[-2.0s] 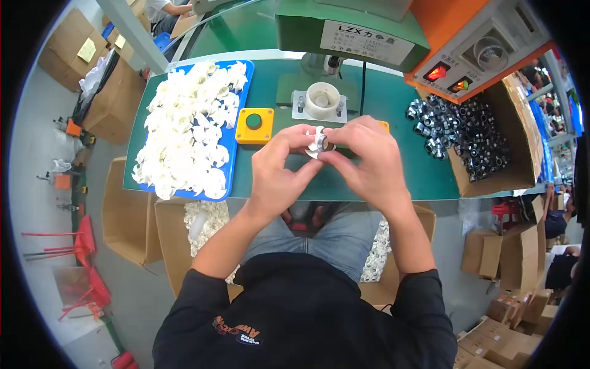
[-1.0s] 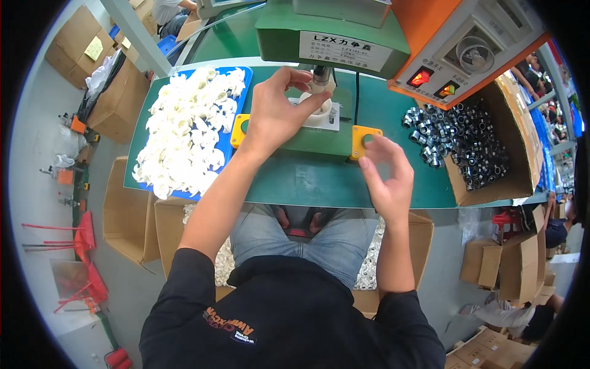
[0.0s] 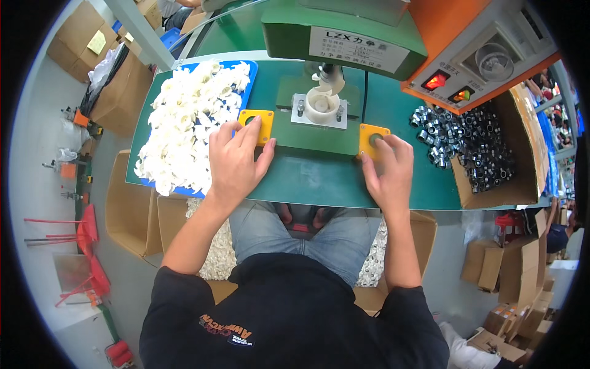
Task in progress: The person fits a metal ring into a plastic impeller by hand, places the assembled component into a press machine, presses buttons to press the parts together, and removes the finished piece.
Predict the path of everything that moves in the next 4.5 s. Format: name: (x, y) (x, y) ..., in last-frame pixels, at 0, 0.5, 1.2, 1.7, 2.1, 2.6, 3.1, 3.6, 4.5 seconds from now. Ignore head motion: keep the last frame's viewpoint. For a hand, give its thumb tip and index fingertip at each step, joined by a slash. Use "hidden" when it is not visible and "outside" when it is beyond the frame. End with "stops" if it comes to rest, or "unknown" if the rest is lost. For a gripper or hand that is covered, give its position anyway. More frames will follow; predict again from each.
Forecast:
white plastic impeller: (329, 81) (329, 81) (330, 79) (403, 200) hidden hidden hidden hidden hidden
metal ring: (329, 76) (330, 75) (330, 73) (399, 198) hidden hidden hidden hidden hidden
white plastic impeller: hidden hidden (207, 178) (229, 171) (282, 161) (297, 165) (323, 170) (332, 178) (339, 183)
metal ring: hidden hidden hidden hidden hidden (438, 172) (435, 176) (415, 171) (347, 183)
left hand: (267, 142)/(259, 118) (263, 144)/(255, 120) (216, 188)/(206, 173) (234, 181)/(229, 166) (270, 168)/(275, 154) (288, 181)/(280, 145) (311, 188)/(307, 152) (328, 195)/(323, 162) (343, 201)/(341, 166)
right hand: (367, 158)/(380, 141) (369, 159)/(380, 141) (307, 92)/(332, 61) (391, 208)/(408, 186) (445, 170)/(451, 161) (439, 180)/(442, 175) (434, 186)/(437, 175) (414, 188)/(415, 181) (357, 182)/(346, 166)

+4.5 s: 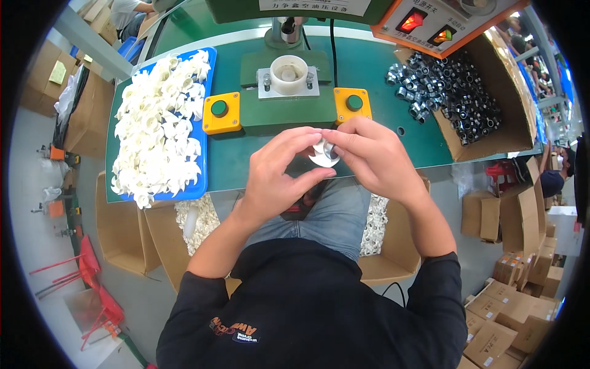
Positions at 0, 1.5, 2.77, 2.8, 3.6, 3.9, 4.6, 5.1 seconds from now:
white plastic impeller: (323, 153) (295, 44) (319, 51) (319, 51) (319, 51) (319, 51) (420, 200) hidden
metal ring: (332, 152) (285, 44) hidden hidden hidden hidden (404, 194) hidden
left hand: (331, 173)/(322, 135) (298, 62)/(265, 44) (227, 138)/(214, 111) (227, 140)/(214, 113) (234, 102)/(227, 90) (188, 128)/(176, 115) (164, 122)/(158, 119) (194, 134)/(185, 118)
right hand: (342, 149)/(327, 134) (347, 118)/(347, 100) (333, 125)/(348, 105) (332, 125)/(346, 105) (385, 129)/(398, 114) (278, 84)/(312, 39) (396, 214)/(405, 184) (390, 136)/(392, 128)

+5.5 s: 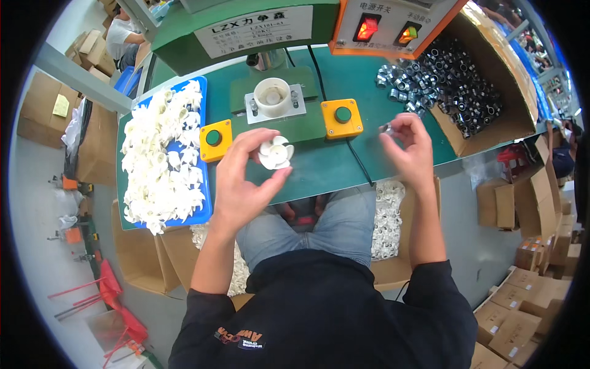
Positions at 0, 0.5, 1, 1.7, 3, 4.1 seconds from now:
metal ring: (386, 129) (320, 160) (314, 158) (260, 97) (272, 63) hidden
white plastic impeller: (276, 153) (310, 157) (305, 159) (259, 102) (273, 71) (273, 71)
left hand: (282, 169)/(271, 135) (314, 173)/(312, 133) (312, 169)/(312, 131) (274, 113)/(240, 77) (239, 111)/(214, 84) (196, 163)/(188, 151)
right hand: (382, 136)/(390, 126) (320, 169)/(321, 146) (316, 172)/(313, 152) (343, 143)/(349, 115) (348, 135)/(353, 113) (288, 117)/(300, 72)

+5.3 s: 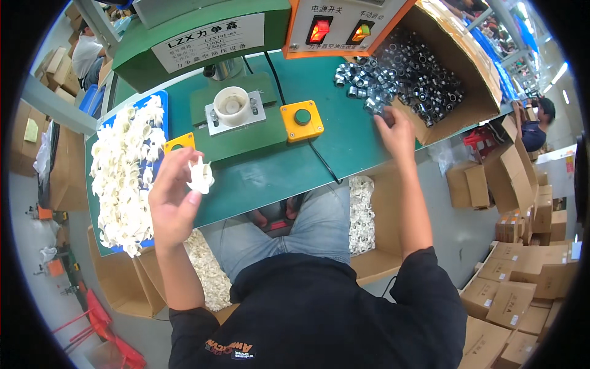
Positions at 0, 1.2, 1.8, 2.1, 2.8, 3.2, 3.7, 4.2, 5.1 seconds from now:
white plastic impeller: (200, 175) (278, 175) (277, 177) (277, 178) (270, 171) (242, 93) (235, 81) (232, 79) (235, 101)
metal ring: (385, 114) (339, 132) (278, 178) (279, 178) (272, 170) (237, 88) (230, 74) (227, 73) hidden
left hand: (196, 193)/(190, 149) (275, 195)/(262, 155) (272, 200)/(259, 164) (272, 199)/(261, 163) (262, 193)/(252, 151) (199, 164)/(193, 142) (179, 177)/(174, 165) (194, 177)/(186, 161) (186, 183)/(186, 151)
right hand: (376, 117)/(384, 110) (347, 137)/(342, 123) (285, 194)/(283, 175) (286, 194)/(284, 181) (277, 190)/(266, 164) (233, 104)/(245, 76) (230, 88)/(236, 64) (230, 87)/(235, 65) (305, 138)/(310, 117)

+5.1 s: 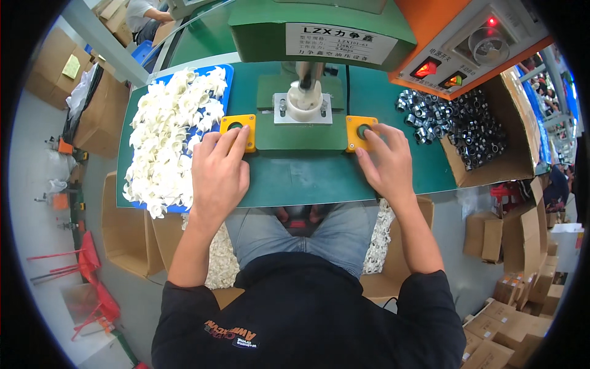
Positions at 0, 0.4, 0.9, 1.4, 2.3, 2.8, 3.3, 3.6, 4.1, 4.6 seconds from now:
white plastic impeller: (304, 95) (304, 95) (304, 95) (365, 125) hidden hidden hidden hidden hidden hidden
metal ring: hidden hidden (311, 66) (368, 123) hidden hidden hidden hidden hidden hidden
white plastic impeller: hidden hidden (196, 154) (193, 145) (289, 177) (304, 183) (317, 186) (321, 193) (314, 190) (314, 94)
metal ring: hidden hidden hidden hidden hidden hidden (425, 148) (330, 195) (324, 189) (322, 90)
left hand: (234, 160)/(243, 129) (215, 150)/(218, 122) (201, 154)/(196, 144) (194, 153)/(191, 132) (292, 198)/(280, 150) (301, 197)/(301, 156) (308, 203)/(314, 165) (322, 215)/(322, 170) (320, 211)/(317, 170) (263, 156)/(255, 124)
right hand: (360, 150)/(370, 132) (360, 145)/(371, 127) (311, 106)/(333, 68) (354, 134)/(371, 113) (418, 146)/(422, 139) (427, 157)/(421, 144) (425, 158)/(427, 141) (339, 206)/(332, 184) (332, 204)/(322, 180) (317, 105)/(322, 90)

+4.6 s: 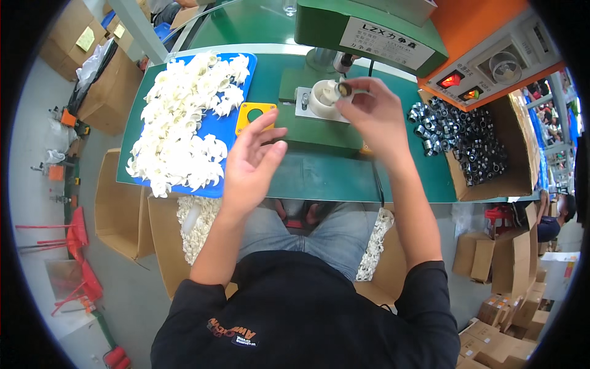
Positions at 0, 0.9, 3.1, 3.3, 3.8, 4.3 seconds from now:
white plastic impeller: (336, 92) (336, 76) (416, 220) hidden hidden hidden
metal ring: (344, 89) (338, 68) (416, 218) hidden hidden hidden
white plastic impeller: hidden hidden (225, 110) (271, 126) (297, 147) (356, 176)
metal ring: hidden hidden hidden hidden (424, 161) (371, 170)
left hand: (281, 145)/(275, 113) (257, 144)/(254, 120) (222, 121)/(213, 97) (267, 144)/(259, 112) (290, 164)/(285, 131) (349, 194)/(354, 163)
right hand: (337, 103)/(343, 90) (347, 81)/(347, 67) (408, 211)/(419, 186) (425, 155)/(434, 151) (426, 162)/(427, 155) (381, 171)/(380, 162)

